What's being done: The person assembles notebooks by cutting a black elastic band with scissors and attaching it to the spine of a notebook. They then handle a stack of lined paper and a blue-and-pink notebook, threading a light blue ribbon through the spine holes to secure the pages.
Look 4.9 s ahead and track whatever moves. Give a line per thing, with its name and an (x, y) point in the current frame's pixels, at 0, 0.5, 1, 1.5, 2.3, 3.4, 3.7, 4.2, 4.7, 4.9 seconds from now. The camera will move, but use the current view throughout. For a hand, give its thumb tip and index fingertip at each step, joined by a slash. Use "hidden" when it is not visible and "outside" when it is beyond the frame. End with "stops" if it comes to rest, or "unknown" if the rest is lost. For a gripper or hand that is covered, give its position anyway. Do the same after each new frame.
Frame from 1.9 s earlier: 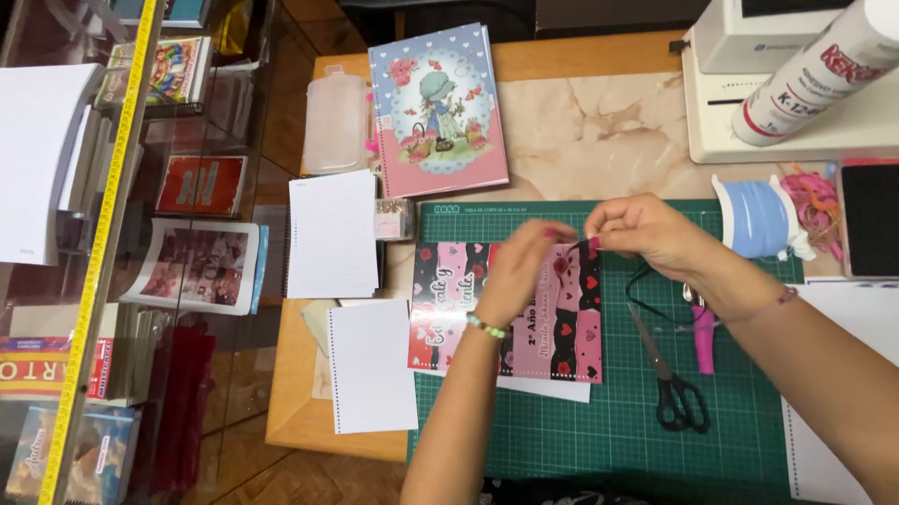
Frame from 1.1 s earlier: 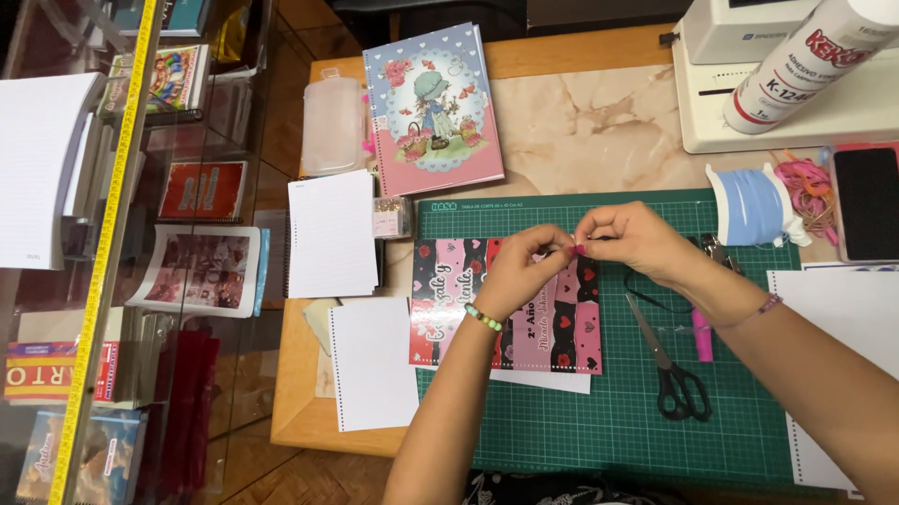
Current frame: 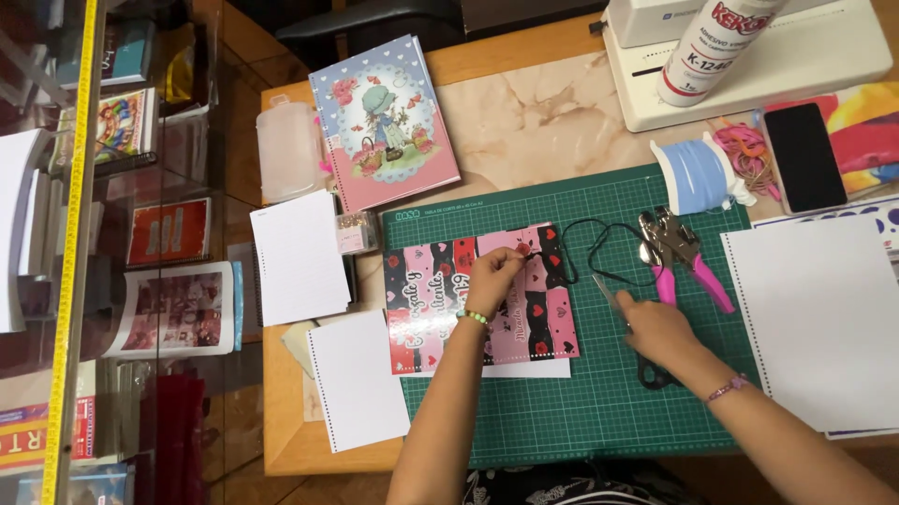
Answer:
black-handled scissors: (629, 325) (579, 292) (529, 307) (574, 305) (554, 302) (563, 305) stops
short black elastic piece: hidden hidden (509, 248) (509, 237) (520, 259) stops
left hand: (521, 261)/(525, 258) (509, 260)/(509, 259) (486, 244)/(488, 246) (498, 234)/(502, 231) (525, 274)/(530, 269) (534, 272)/(539, 271) (534, 271)/(538, 270) (535, 271)/(540, 272) stops
right hand: (629, 344)/(623, 308) (570, 294)/(566, 268) (564, 335)/(556, 313) (571, 350)/(566, 325) (545, 340)/(553, 334) (554, 341)/(572, 344) (557, 343)/(576, 346) (560, 343)/(581, 349) stops

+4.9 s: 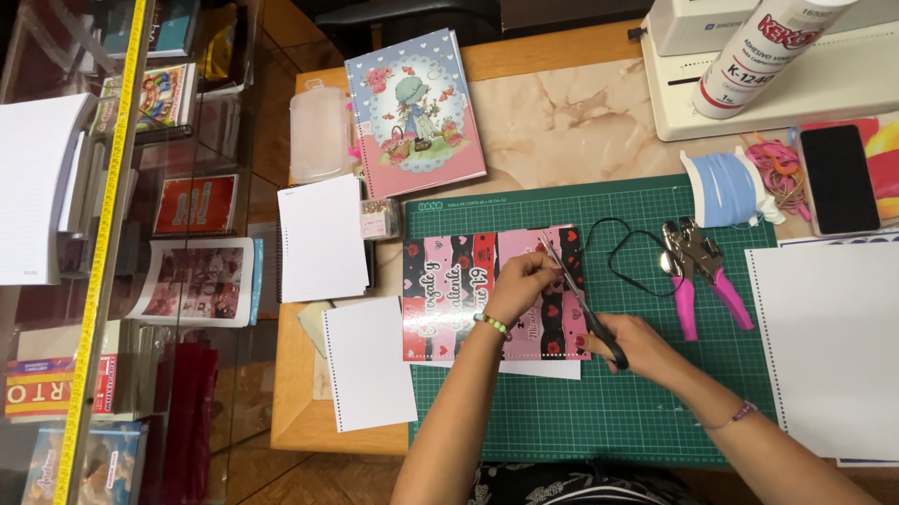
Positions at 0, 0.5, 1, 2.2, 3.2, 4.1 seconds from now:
black-handled scissors: (584, 307) (613, 302) (642, 328) (630, 339) stops
long black elastic band: (618, 248) (618, 248) (618, 248) (631, 256) (614, 244) (585, 251)
short black elastic piece: (544, 254) (550, 258) (562, 212) (518, 303) (493, 291) (493, 291)
left hand: (560, 274)/(563, 274) (560, 265)/(567, 266) (562, 209)/(563, 209) (519, 260)/(519, 253) (605, 286)/(599, 285) (581, 243)/(570, 255)
right hand: (577, 344)/(596, 352) (603, 340)/(594, 332) (648, 361)/(649, 335) (652, 243)/(640, 236) (659, 205)/(654, 196) (592, 255)/(583, 244)

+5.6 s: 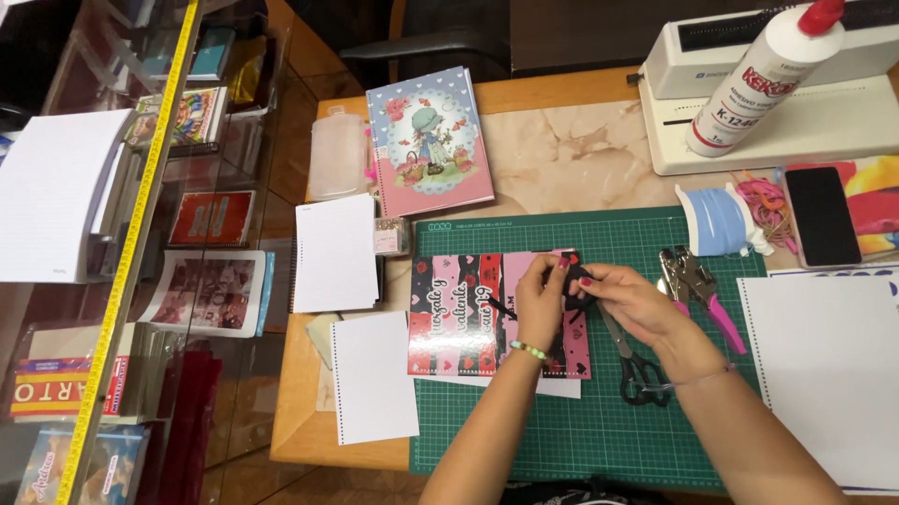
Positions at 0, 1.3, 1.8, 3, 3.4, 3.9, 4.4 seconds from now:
long black elastic band: (577, 285) (580, 283) (599, 278) (716, 194) (699, 186) (701, 178) (701, 178)
light blue ribbon on white card: (715, 220) (715, 220) (715, 220) (715, 220) (721, 215) (733, 215) (600, 208)
left hand: (561, 266)/(566, 265) (567, 275)/(565, 286) (589, 278)/(596, 283) (667, 232)/(668, 232) (703, 237)/(706, 233) (699, 242)/(700, 235) (576, 243)/(566, 235)
right hand: (581, 280)/(571, 285) (584, 271)/(579, 271) (603, 273)/(601, 257) (722, 197)/(733, 184) (700, 188)/(707, 173) (765, 214)/(762, 205) (616, 271)/(658, 211)

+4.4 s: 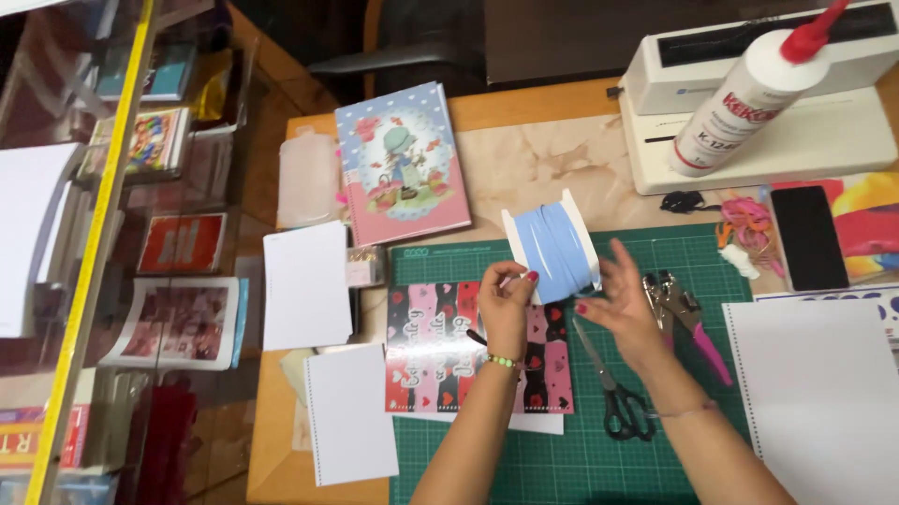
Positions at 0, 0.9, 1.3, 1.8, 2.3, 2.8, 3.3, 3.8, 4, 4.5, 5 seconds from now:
short black elastic piece: (478, 338) (478, 338) (478, 338) (478, 338) (478, 338) (478, 338) (494, 361) (524, 329) (525, 328) (525, 328) (514, 329)
light blue ribbon on white card: (552, 250) (469, 286) (458, 283) (442, 315) (476, 386) (568, 355) (568, 359) (564, 358) (564, 358) (564, 360) (570, 353)
left hand: (535, 279)/(524, 271) (454, 299)/(442, 293) (454, 304)/(444, 300) (417, 321)/(412, 308) (461, 333)/(468, 330) (525, 351)/(535, 336) (498, 341)/(495, 338) (532, 319)/(528, 307) (532, 316)/(530, 310) (536, 320)/(536, 312) (518, 313)/(518, 310)
right hand: (576, 308)/(615, 241) (569, 314)/(564, 275) (540, 317)/(526, 321) (604, 287)/(596, 282) (639, 281)/(637, 266) (598, 293)/(589, 284) (558, 325)/(549, 323) (536, 317)/(537, 309) (537, 319)/(536, 311) (538, 321)/(533, 308) (533, 331)/(529, 311)

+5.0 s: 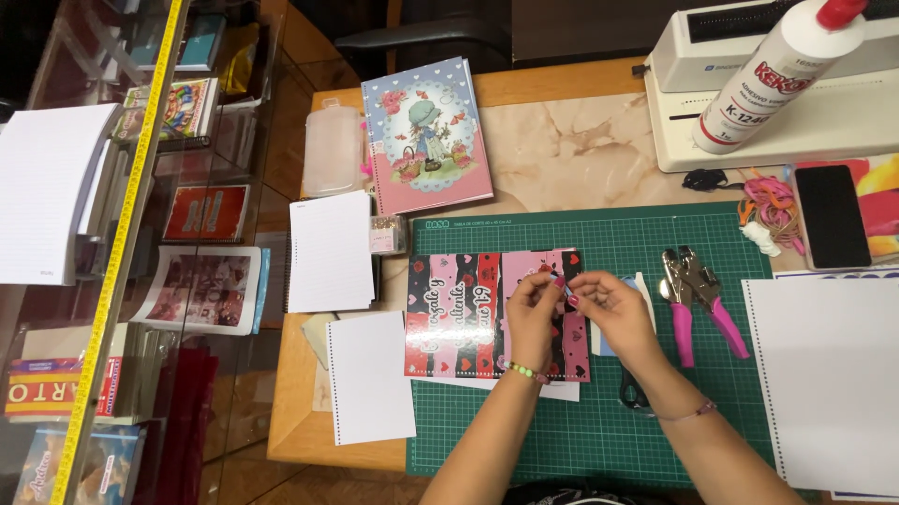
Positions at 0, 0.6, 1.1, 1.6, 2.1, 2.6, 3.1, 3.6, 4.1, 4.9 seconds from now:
short black elastic piece: (558, 292) (545, 289) (536, 285) (547, 290) (554, 295) (558, 294) (571, 298) (550, 278) (548, 279) (554, 308)
left hand: (561, 280)/(560, 277) (539, 273)/(536, 274) (511, 262)/(509, 267) (546, 273)/(545, 274) (555, 275)/(555, 272) (550, 277)/(549, 274) (575, 304)/(572, 303) (515, 304)/(516, 303) (534, 306)/(536, 303) (554, 292)/(554, 287)
right hand: (573, 298)/(571, 279) (577, 307)/(567, 299) (578, 299)/(574, 293) (570, 303)/(569, 275) (565, 297)/(561, 296) (574, 295)/(569, 274) (584, 303)/(584, 278) (599, 363)/(603, 360) (590, 359)/(594, 356) (574, 307)/(569, 307)

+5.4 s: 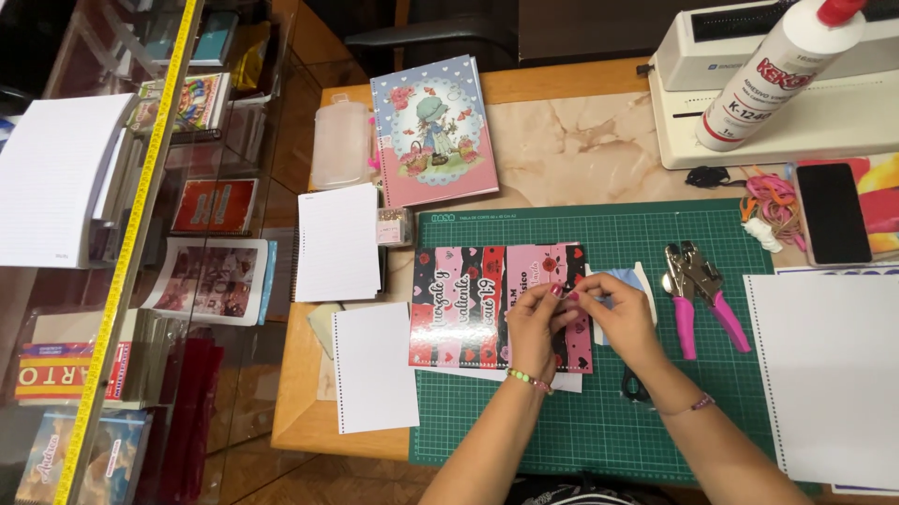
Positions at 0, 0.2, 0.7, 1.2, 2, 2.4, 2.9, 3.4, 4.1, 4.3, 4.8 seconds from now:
short black elastic piece: (565, 296) (565, 296) (556, 304) (546, 292) (537, 311) (524, 325) stops
light blue ribbon on white card: (621, 299) (621, 299) (622, 299) (623, 298) (620, 305) (614, 298) (647, 187) (663, 209) stops
left hand: (557, 289)/(559, 286) (556, 291)/(561, 289) (556, 296)/(551, 291) (544, 283)/(539, 274) (506, 315)/(498, 311) (501, 323)/(497, 318) (496, 332)/(498, 326) (470, 344)/(454, 328) (488, 352)/(439, 349) (489, 347)/(439, 345) (499, 344)/(447, 340)
right hand: (573, 296)/(570, 289) (576, 293)/(573, 288) (566, 298)/(565, 294) (567, 298)/(553, 285) (648, 272)/(631, 258) (584, 312)/(607, 277) (633, 209)/(648, 163) (528, 273)/(530, 244) (520, 245)/(523, 235) (508, 243)/(523, 244) (502, 247)/(520, 255)

